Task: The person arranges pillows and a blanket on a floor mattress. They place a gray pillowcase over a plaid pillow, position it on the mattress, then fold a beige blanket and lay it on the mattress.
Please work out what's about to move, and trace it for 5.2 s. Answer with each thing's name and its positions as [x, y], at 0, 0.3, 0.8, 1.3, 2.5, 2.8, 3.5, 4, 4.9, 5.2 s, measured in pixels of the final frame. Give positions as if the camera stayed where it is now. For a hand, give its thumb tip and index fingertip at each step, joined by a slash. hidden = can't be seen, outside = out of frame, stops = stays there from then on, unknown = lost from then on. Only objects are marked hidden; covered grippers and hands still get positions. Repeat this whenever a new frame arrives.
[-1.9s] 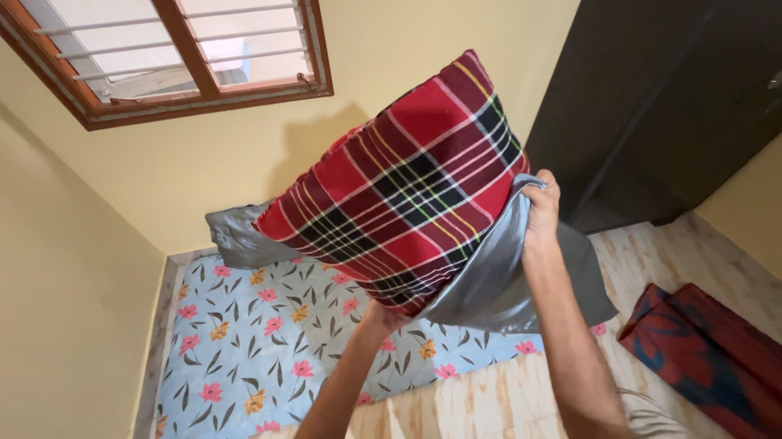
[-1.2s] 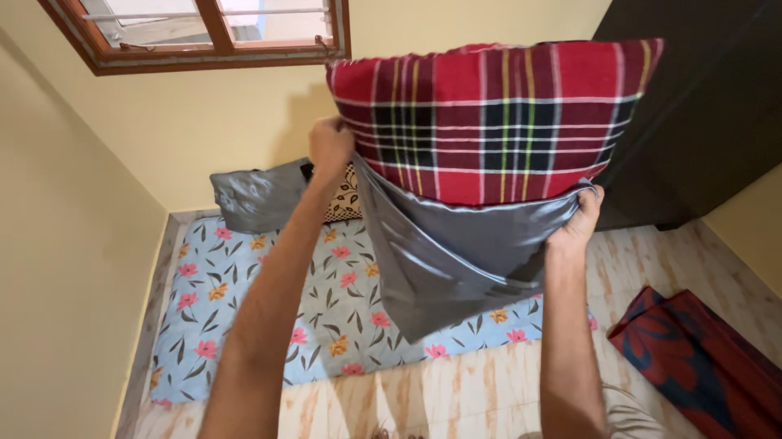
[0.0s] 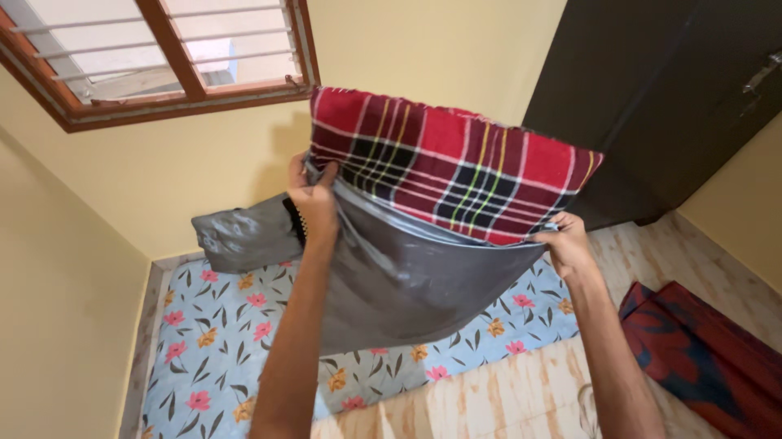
red plaid pillow: [446, 171] [449, 180] [424, 205] [408, 204] hidden hidden hidden hidden hidden hidden
gray satin pillowcase: [409, 280] [400, 283] [359, 284] [395, 282] [355, 262] [333, 270] [384, 245] [375, 261] [380, 258] [404, 249]
left hand: [335, 163]/[319, 152] [330, 153]/[316, 142] [319, 162]/[306, 150] [274, 174]/[272, 162] [318, 112]/[330, 114] [236, 133]/[246, 134] [305, 264]/[366, 261] [347, 250]/[350, 251] [265, 236]/[277, 234] [278, 235]/[292, 234]
right hand: [533, 232]/[542, 222] [547, 209]/[531, 212] [509, 212]/[497, 216] [520, 156]/[520, 162] [424, 331]/[443, 278] [428, 282]/[431, 277] [419, 229]/[416, 222] [407, 309]/[407, 303] [501, 235]/[494, 234] [518, 211]/[510, 211]

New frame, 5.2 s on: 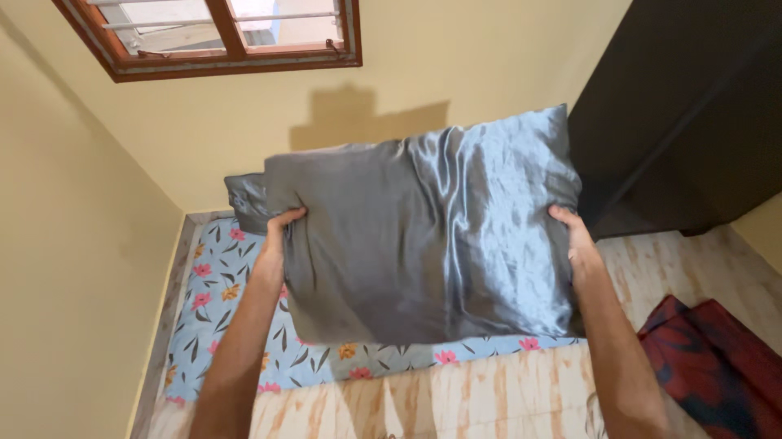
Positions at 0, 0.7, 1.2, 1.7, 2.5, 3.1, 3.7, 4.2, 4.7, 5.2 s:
gray satin pillowcase: [425, 238] [429, 267] [469, 212] [561, 156] [568, 120] [560, 116] [520, 135] [494, 170] [485, 179] [491, 181]
left hand: [299, 212]/[312, 211] [345, 243]/[345, 229] [372, 197]/[363, 173] [444, 173]/[442, 155] [462, 149]/[458, 137] [469, 151]/[466, 145] [450, 179]/[446, 173] [432, 194]/[433, 194] [425, 189]/[430, 191] [423, 184]/[428, 186]
right hand: [552, 210]/[543, 209] [536, 229]/[531, 232] [584, 228]/[598, 204] [644, 189]/[655, 168] [652, 135]/[647, 135] [601, 142]/[602, 135] [561, 145]/[561, 142] [532, 170]/[535, 167] [524, 179]/[528, 174] [528, 181]/[529, 179]

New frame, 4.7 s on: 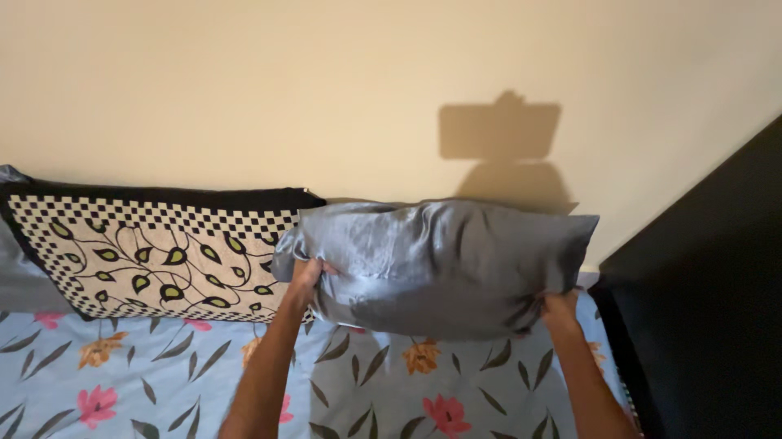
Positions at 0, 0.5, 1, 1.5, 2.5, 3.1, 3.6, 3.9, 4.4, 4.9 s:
gray satin pillowcase: [437, 268] [453, 278] [458, 279] [450, 280] [443, 270] [428, 272] [431, 258] stops
left hand: [323, 256]/[334, 262] [317, 245]/[334, 248] [316, 255]/[325, 270] [346, 278]/[334, 262] [324, 251]/[327, 256] [342, 293]/[299, 304] [359, 325]/[320, 313] [344, 357]/[328, 314] [225, 363]/[195, 299] outside
right hand: [544, 277]/[557, 267] [554, 285]/[556, 279] [558, 286]/[561, 279] [546, 296]/[556, 281] [528, 283]/[538, 271] [496, 318]/[555, 301] [479, 326]/[518, 323] [490, 328]/[551, 299] [486, 315]/[601, 268] outside

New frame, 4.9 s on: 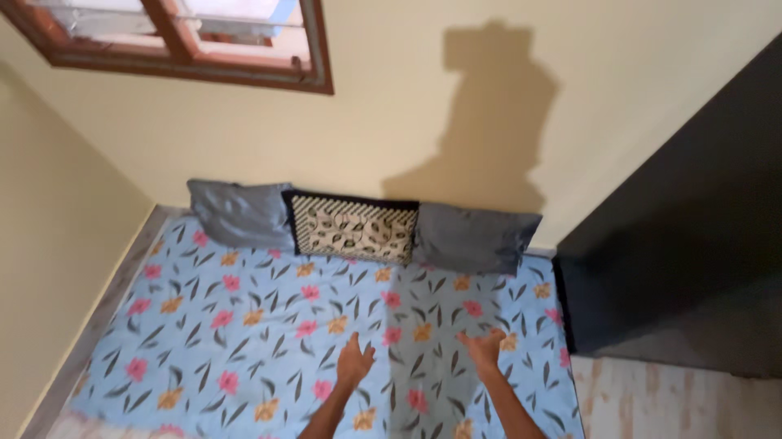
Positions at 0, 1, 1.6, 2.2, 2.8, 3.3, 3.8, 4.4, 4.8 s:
left hand: [375, 343]/[355, 325] outside outside outside outside outside outside outside outside
right hand: [455, 328]/[491, 319] outside outside outside outside outside outside outside outside

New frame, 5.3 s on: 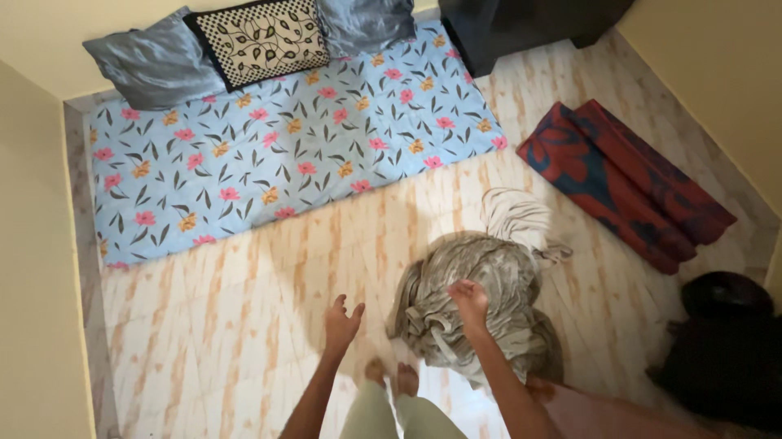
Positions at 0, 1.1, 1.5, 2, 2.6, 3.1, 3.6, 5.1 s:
beige ribbed blanket: [477, 307] [477, 307] [477, 307] [477, 307] [470, 309] [477, 305] [478, 310] [416, 267]
left hand: [365, 302]/[345, 291] [443, 297]/[429, 275] [443, 318]/[430, 302] [428, 347]/[423, 336] [434, 362]/[428, 349] [434, 354]/[428, 347] [445, 357]/[437, 337] [298, 184]/[292, 175]
right hand: [449, 283]/[459, 277] [482, 281]/[494, 270] [465, 299]/[478, 291] [445, 354]/[438, 339] [441, 380]/[440, 370] [441, 376]/[449, 362] [445, 364]/[452, 358] [404, 159]/[406, 153]

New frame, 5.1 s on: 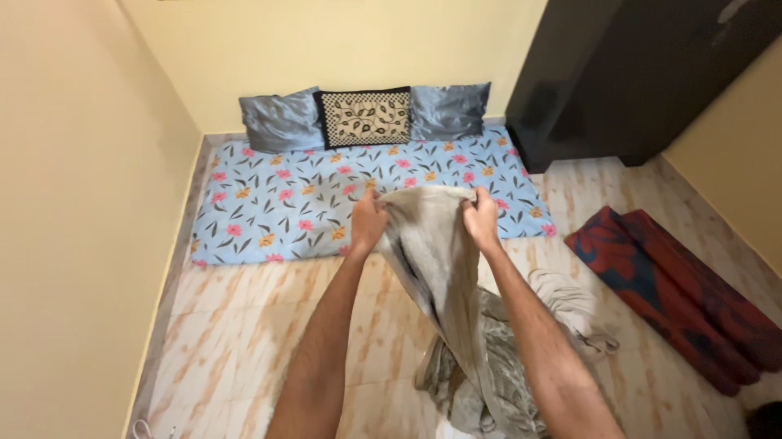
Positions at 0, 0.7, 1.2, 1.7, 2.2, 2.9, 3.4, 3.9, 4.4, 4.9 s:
beige ribbed blanket: [455, 311] [441, 289] [409, 228] [382, 204] [388, 166] [355, 77] [377, 87] [396, 54] [364, 118] [367, 152]
left hand: [381, 204]/[379, 197] [405, 188]/[399, 179] [413, 220]/[391, 194] [326, 90]/[331, 94] [354, 26]/[360, 30] [338, 61]/[343, 64] outside outside [296, 44]/[303, 53] [367, 92]/[360, 82]
right hand: [465, 199]/[467, 195] [412, 175]/[406, 169] [351, 81]/[342, 62] [377, 100]/[377, 78] [394, 75]/[383, 72] [363, 34]/[359, 36] [375, 56]/[372, 57] [401, 42]/[400, 42] [388, 57]/[388, 56] [361, 79]/[363, 74]

